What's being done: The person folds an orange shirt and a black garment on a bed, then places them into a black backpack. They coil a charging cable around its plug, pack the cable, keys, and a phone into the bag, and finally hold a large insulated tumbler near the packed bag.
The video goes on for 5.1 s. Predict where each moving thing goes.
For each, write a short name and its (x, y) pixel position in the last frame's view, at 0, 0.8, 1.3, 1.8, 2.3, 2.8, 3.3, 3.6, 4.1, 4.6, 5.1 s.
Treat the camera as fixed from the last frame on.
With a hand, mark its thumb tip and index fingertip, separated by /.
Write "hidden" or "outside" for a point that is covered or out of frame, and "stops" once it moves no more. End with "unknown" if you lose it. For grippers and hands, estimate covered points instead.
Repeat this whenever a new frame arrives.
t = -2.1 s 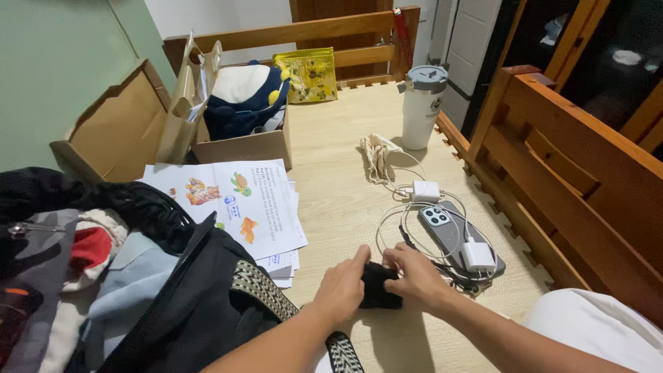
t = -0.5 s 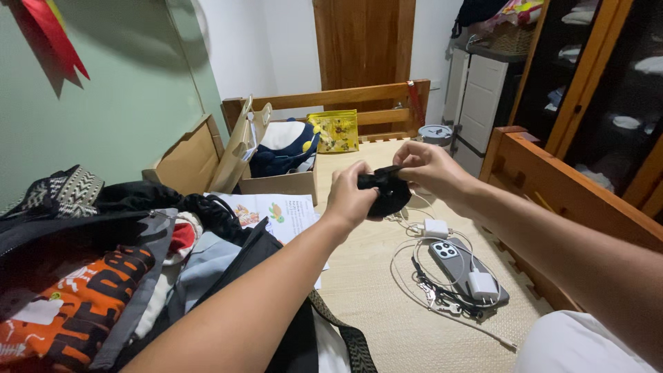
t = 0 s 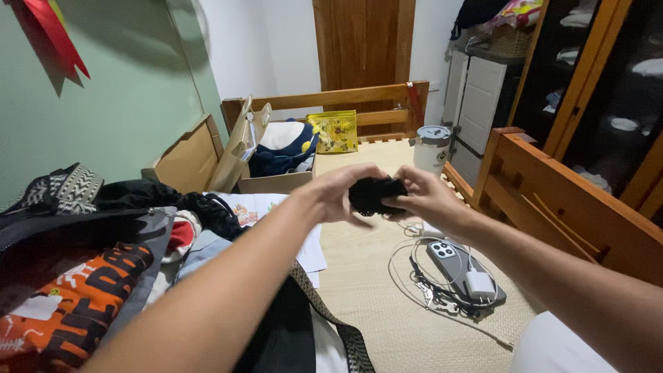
small black garment: (376, 196) (402, 254) (411, 245) (404, 243) (392, 238) (287, 216) (61, 360) (67, 338) hidden hidden hidden
black bag with patterned straps: (135, 275) (135, 275) (135, 275) (135, 275) (135, 275) (135, 275) outside outside outside (74, 369) (118, 350)
left hand: (380, 185)/(378, 181) (386, 240)/(387, 243) (397, 238)/(404, 241) (389, 236)/(396, 231) (379, 223)/(382, 217) outside/(164, 335) outside outside outside outside (33, 265)/(117, 290)
right hand: (386, 204)/(388, 193) (403, 246)/(403, 240) (418, 234)/(415, 227) (403, 235)/(407, 230) (390, 229)/(380, 224) (297, 209)/(284, 204) (70, 339)/(66, 302) (47, 319)/(48, 295) outside (154, 365)/(131, 371) (214, 216)/(219, 212)

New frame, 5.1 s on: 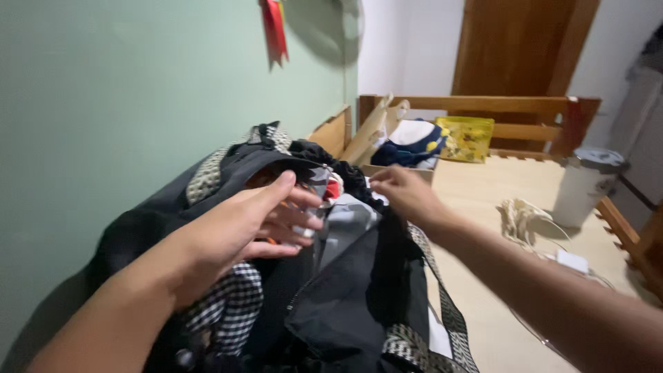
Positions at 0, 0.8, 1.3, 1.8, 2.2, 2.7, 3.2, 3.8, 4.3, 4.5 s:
white charger with cable: (631, 339) (631, 339) (634, 344) outside outside (541, 49) (603, 184) (623, 143) (590, 189) (577, 176)
black bag with patterned straps: (285, 264) (330, 209) stops
left hand: (283, 175)/(314, 213) (546, 266)/(542, 276) (510, 287)/(514, 298) (618, 183)/(591, 150) outside (530, 56)/(535, 78) (555, 114)/(578, 124) (567, 146)/(591, 172) (563, 190)/(586, 218) (566, 182)/(581, 212)
right hand: (371, 183)/(371, 181) (574, 347)/(563, 338) (624, 366)/(644, 346) outside outside (649, 91)/(641, 96) (599, 166)/(587, 171) (623, 138)/(609, 145) (609, 175)/(575, 184) (581, 165)/(556, 178)

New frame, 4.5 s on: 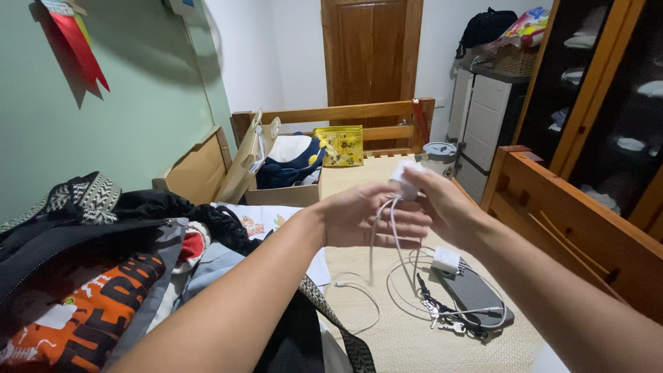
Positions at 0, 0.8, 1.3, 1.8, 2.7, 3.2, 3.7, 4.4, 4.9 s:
white charger with cable: (407, 180) (302, 141) (299, 129) (275, 136) (300, 99) (308, 105) (319, 113) (306, 91) (351, 153)
left hand: (400, 187)/(417, 209) (304, 140)/(324, 155) (286, 129)/(318, 134) (270, 132)/(299, 142) (282, 115)/(320, 116) (309, 116)/(352, 110) (331, 119)/(360, 115) (299, 91)/(336, 92) (351, 153)/(382, 173)
right hand: (411, 168)/(399, 181) (361, 227)/(344, 228) (373, 256)/(378, 286) (366, 239)/(364, 232) (374, 213)/(404, 227) (417, 132)/(428, 142) (366, 109)/(359, 126) (412, 247)/(395, 258) (407, 98)/(403, 116)

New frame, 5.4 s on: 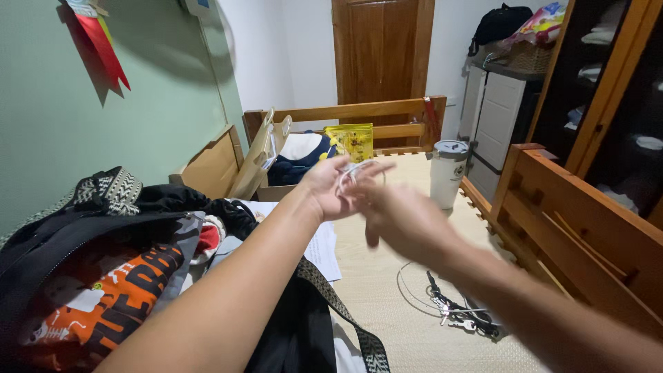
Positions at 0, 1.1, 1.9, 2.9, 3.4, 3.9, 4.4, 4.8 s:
white charger with cable: (354, 176) (360, 152) (291, 122) (355, 173) (391, 214) (383, 178) (430, 135) (434, 154)
left hand: (351, 158)/(377, 164) (366, 148)/(370, 164) (310, 118)/(321, 125) (365, 172)/(394, 185) (376, 173)/(390, 171) (381, 170)/(383, 177) (433, 133)/(437, 147) (440, 163)/(454, 172)
right hand: (357, 198)/(342, 186) (389, 168)/(375, 193) (359, 236)/(349, 215) (391, 135)/(383, 151) (370, 197)/(375, 176) (440, 198)/(425, 212) (482, 133)/(457, 126) (481, 152)/(460, 143)

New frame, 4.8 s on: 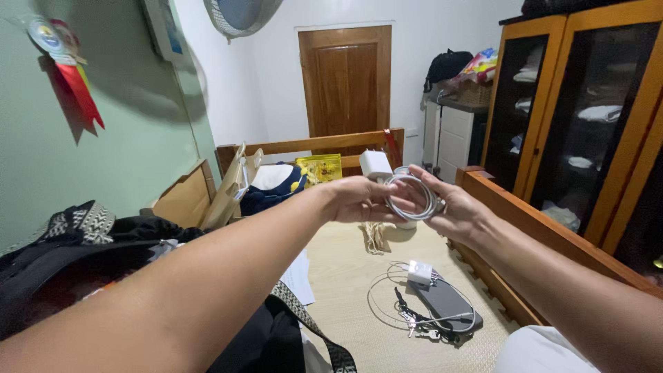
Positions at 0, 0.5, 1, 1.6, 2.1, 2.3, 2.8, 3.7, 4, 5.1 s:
white charger with cable: (390, 178) (346, 151) (231, 144) (226, 164) outside outside outside outside outside outside
black bag with patterned straps: (135, 280) (135, 280) (135, 280) (135, 280) (135, 280) (135, 280) (135, 280) outside outside outside
left hand: (394, 185)/(408, 193) (353, 157)/(367, 166) (243, 147)/(265, 159) (248, 161)/(264, 177) (80, 226)/(118, 242) outside/(57, 287) (59, 342)/(105, 324) outside outside outside/(167, 367)
right hand: (428, 175)/(411, 168) (395, 133)/(373, 130) (284, 127)/(265, 124) (271, 147)/(262, 146) (128, 204)/(92, 205) (84, 245)/(38, 240) (76, 305)/(54, 326) (76, 316)/(63, 320) outside (186, 351)/(181, 340)

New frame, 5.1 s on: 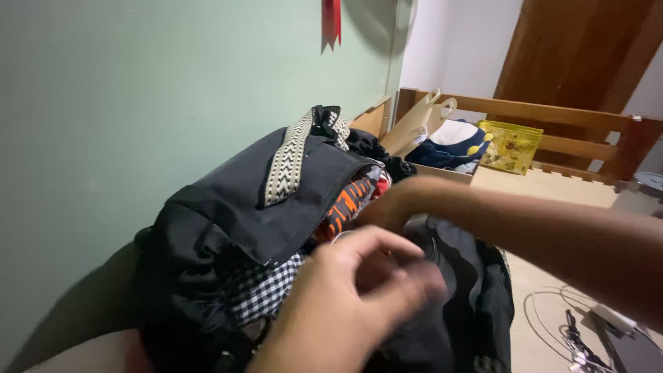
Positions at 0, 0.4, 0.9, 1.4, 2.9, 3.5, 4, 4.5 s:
white charger with cable: (344, 236) (377, 261) (377, 261) (377, 261) (377, 261) (377, 261) hidden hidden
black bag with patterned straps: (321, 249) (321, 249) (328, 245) (331, 246) (527, 250) (506, 256) (527, 252) (524, 237)
left hand: (423, 283)/(408, 261) (352, 275)/(367, 224) (373, 316)/(359, 274) (328, 147)/(281, 51) (530, 197)/(564, 156) (456, 260)/(499, 229) (517, 174)/(519, 152) (508, 138)/(506, 99)
right hand: (372, 256)/(364, 245) (429, 202)/(428, 223) (501, 203)/(501, 227) (447, 228)/(499, 209) (591, 299)/(575, 296) (565, 300)/outside (532, 300)/(546, 304) (523, 242)/(525, 247)

